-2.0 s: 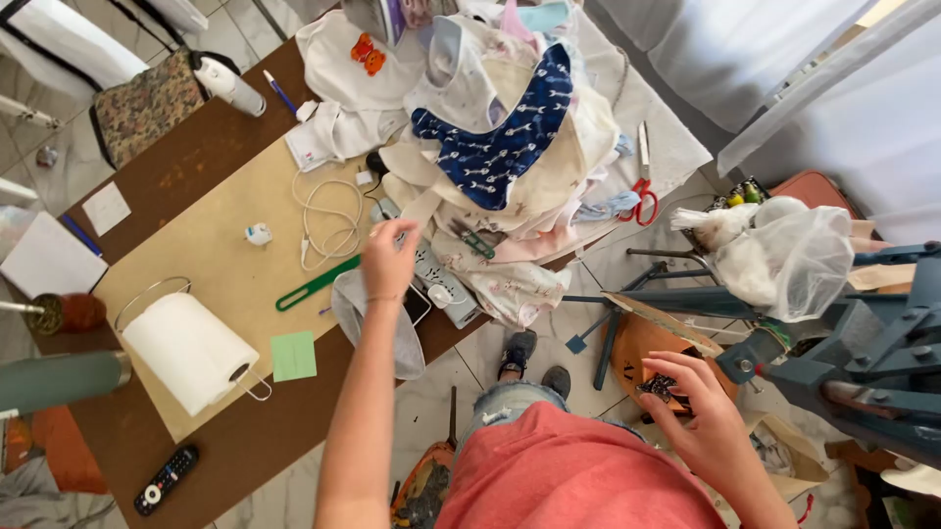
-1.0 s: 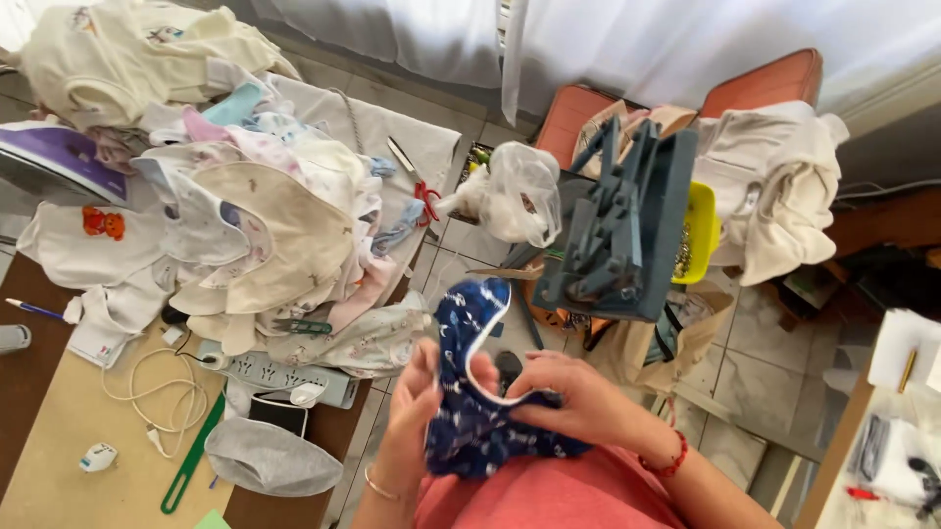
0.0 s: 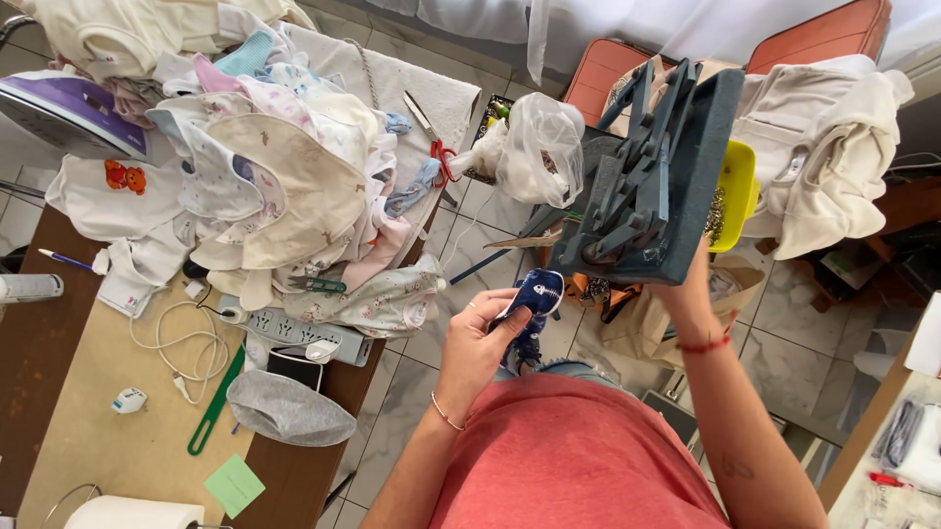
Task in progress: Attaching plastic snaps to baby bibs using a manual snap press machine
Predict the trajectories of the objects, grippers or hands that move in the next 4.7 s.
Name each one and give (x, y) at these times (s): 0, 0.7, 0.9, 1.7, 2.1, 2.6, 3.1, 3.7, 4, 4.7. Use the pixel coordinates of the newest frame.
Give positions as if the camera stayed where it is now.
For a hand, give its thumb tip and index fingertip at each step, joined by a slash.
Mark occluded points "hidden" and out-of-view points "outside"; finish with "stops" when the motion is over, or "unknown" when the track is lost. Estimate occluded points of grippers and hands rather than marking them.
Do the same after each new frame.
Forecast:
navy blue patterned bib: (532, 309) (540, 303) (546, 292) (549, 325) (524, 307) (526, 326) (529, 305) (547, 308) (556, 295) (555, 278)
left hand: (527, 309)/(530, 309) (528, 312)/(540, 303) (537, 327)/(556, 287) (538, 347)/(533, 271) (541, 322)/(529, 290) (533, 312)/(531, 296) (526, 300)/(527, 287) (547, 305)/(546, 281) (553, 284)/(555, 282) (551, 255)/(552, 262)
right hand: (605, 245)/(608, 224) (600, 264)/(599, 270) (696, 200)/(691, 194) (694, 194)/(691, 199) (695, 191)/(693, 194) (656, 219)/(666, 219) (585, 251)/(597, 232) (565, 300)/(564, 290) (575, 285)/(572, 284) (595, 270)/(584, 255)

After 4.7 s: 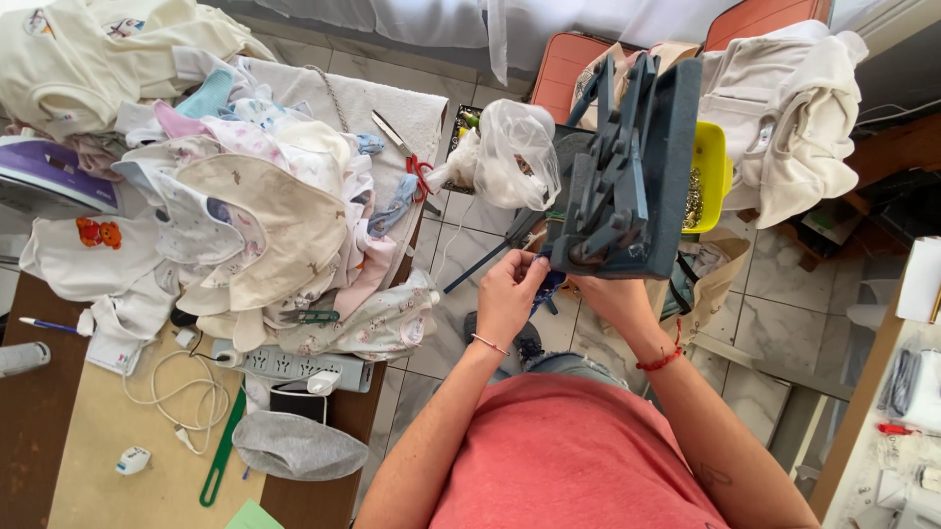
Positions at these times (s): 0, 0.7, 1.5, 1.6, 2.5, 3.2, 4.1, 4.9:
navy blue patterned bib: (548, 281) (522, 254) (530, 256) (547, 289) (571, 312) (570, 323) (575, 328) (569, 322)
left hand: (542, 261)/(544, 267) (544, 262)/(543, 264) (551, 279)/(548, 271) (563, 292)/(558, 285) (577, 324)/(579, 324) stops
right hand: (587, 267)/(575, 254) (582, 264)/(575, 260) (566, 276)/(567, 266) (568, 284)/(567, 286) (652, 150)/(659, 150) (620, 199)/(629, 211) (599, 258)/(588, 240) (675, 176)/(676, 166)

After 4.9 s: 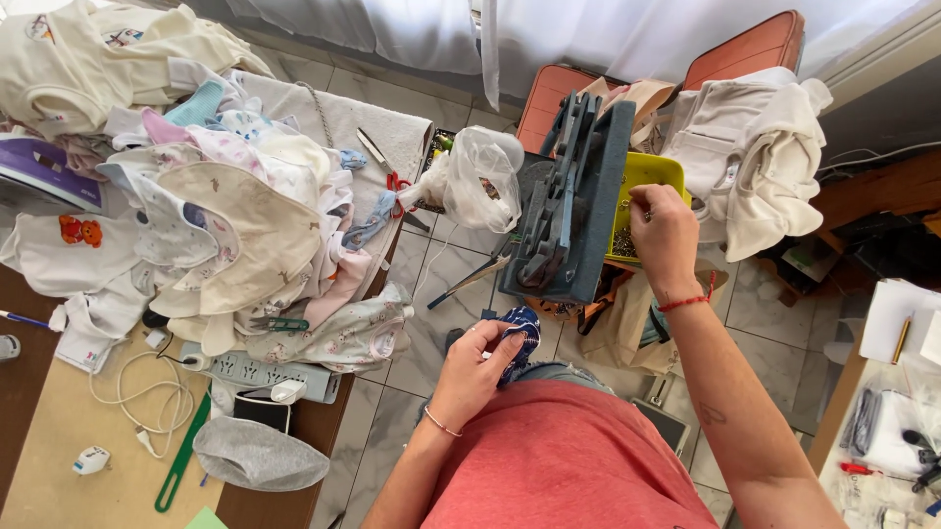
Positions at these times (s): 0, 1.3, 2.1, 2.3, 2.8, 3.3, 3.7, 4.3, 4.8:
navy blue patterned bib: (516, 336) (504, 337) (503, 373) (507, 381) (493, 352) (522, 358) (515, 349) (511, 341) (500, 309)
left hand: (520, 335)/(524, 335) (505, 328)/(510, 324) (499, 362)/(504, 357) (517, 364)/(523, 356) (416, 324)/(423, 320) (507, 342)/(511, 338) (514, 340)/(516, 338) (499, 316)/(511, 309) (504, 288)/(501, 292)
right hand: (631, 204)/(632, 194) (521, 280)/(523, 273) (531, 373)/(510, 351) (504, 379)/(496, 376) (590, 363)/(592, 355) (537, 346)/(529, 342) (523, 336)/(530, 327) (526, 318)/(516, 318) (554, 295)/(545, 282)

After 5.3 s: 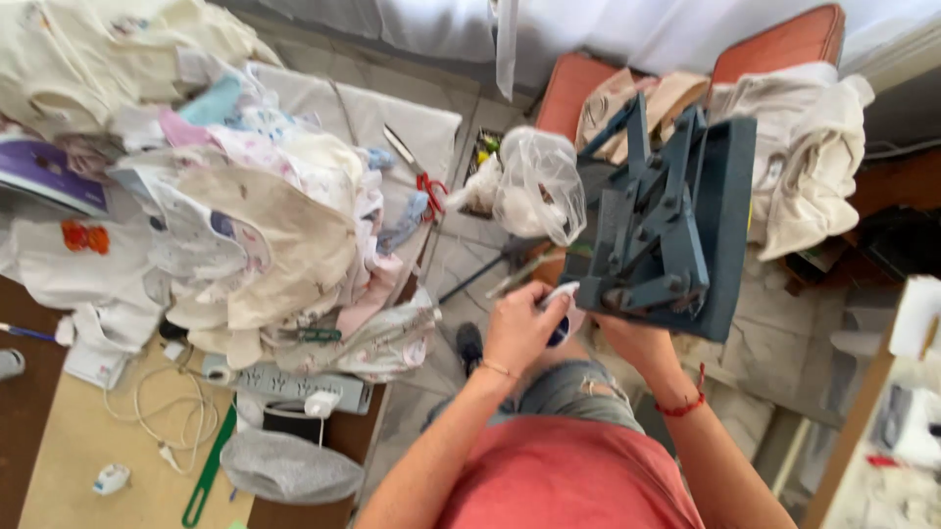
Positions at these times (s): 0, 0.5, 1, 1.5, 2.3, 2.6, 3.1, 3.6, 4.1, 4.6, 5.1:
navy blue patterned bib: (560, 314) (561, 315) (561, 315) (541, 376) (557, 427) (525, 431) (483, 444) (468, 451) (468, 443) (452, 456) (409, 482)
left hand: (568, 300)/(562, 302) (564, 298)/(558, 301) (562, 299)/(557, 299) (521, 373)/(507, 338) (542, 443)/(532, 427) (512, 464)/(489, 458) (465, 482)/(449, 486) (443, 475)/(433, 480) (442, 480)/(430, 477) (429, 494)/(429, 482) (392, 520)/(387, 509)
right hand: (605, 316)/(595, 291) (599, 311)/(601, 299) (583, 309)/(588, 315) (597, 376)/(572, 362) (553, 427)/(533, 411) (518, 452)/(513, 445) (483, 456)/(479, 452) (465, 466)/(456, 461) (462, 458)/(456, 458) (445, 468)/(431, 464) (406, 499)/(399, 492)

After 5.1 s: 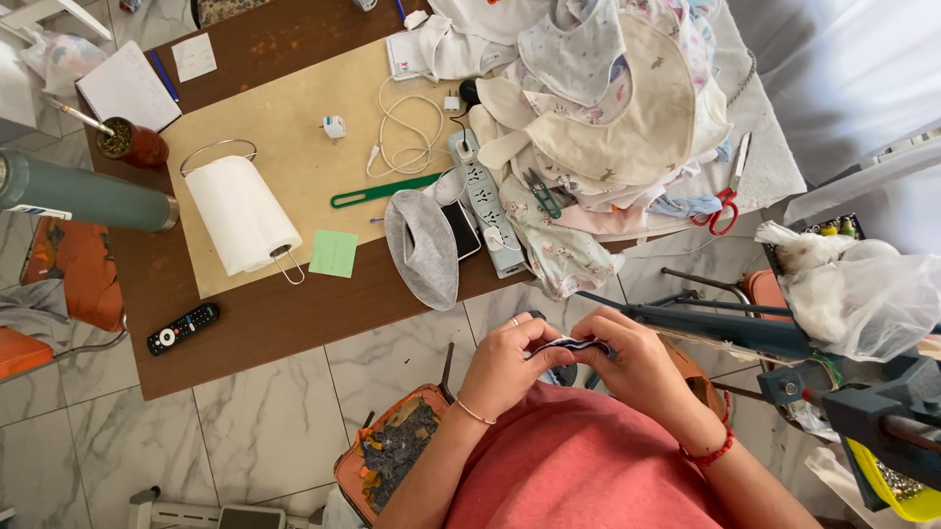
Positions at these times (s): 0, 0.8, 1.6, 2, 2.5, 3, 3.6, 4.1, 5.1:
navy blue patterned bib: (569, 348) (436, 269) (429, 260) stops
cream printed bib: (651, 110) (651, 110) (649, 121) (743, 346) (749, 390) (759, 403) (774, 405) (741, 407) (741, 406)
left hand: (573, 352)/(563, 344) (447, 190)/(441, 174) (582, 117)/(571, 116) (799, 362)/(820, 345) (770, 396)/(758, 358) (785, 396)/(782, 384) (804, 423)/(803, 414) (772, 405)/(770, 397) (802, 403)/(795, 403)
right hand: (571, 353)/(573, 344) (645, 356)/(651, 313) (845, 495)/(838, 495) (903, 427)/(907, 438) (860, 419)/(867, 411) (788, 425)/(793, 410) outside (901, 462)/(899, 471) (773, 413)/(785, 398)

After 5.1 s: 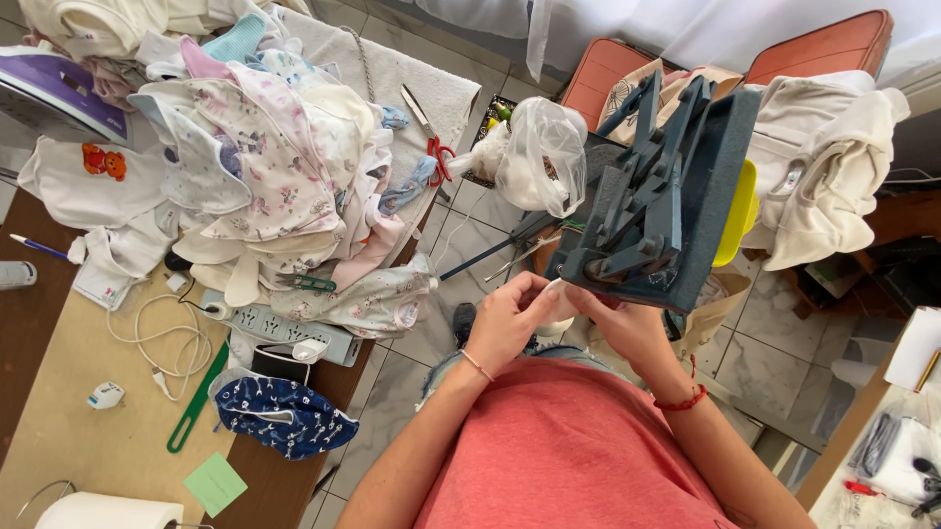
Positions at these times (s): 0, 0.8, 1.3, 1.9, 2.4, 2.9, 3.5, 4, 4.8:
cream printed bib: (554, 306) (532, 270) (547, 285) (543, 321) (568, 329) (550, 322) (567, 316) (571, 315) (560, 320)
left hand: (555, 291)/(557, 290) (551, 264)/(547, 266) (546, 259)/(543, 261) (547, 309)/(544, 307) (571, 331)/(565, 337) (551, 309)/(549, 317) (563, 308)/(561, 317) (565, 308)/(561, 319) (555, 312)/(555, 320)
right hand: (570, 295)/(572, 271) (590, 282)/(591, 266) (588, 272)/(585, 264) (644, 260)/(649, 251) (685, 166)/(686, 163) (587, 271)/(583, 267) (620, 267)/(618, 246) (691, 178)/(693, 179) (695, 193)/(695, 194)

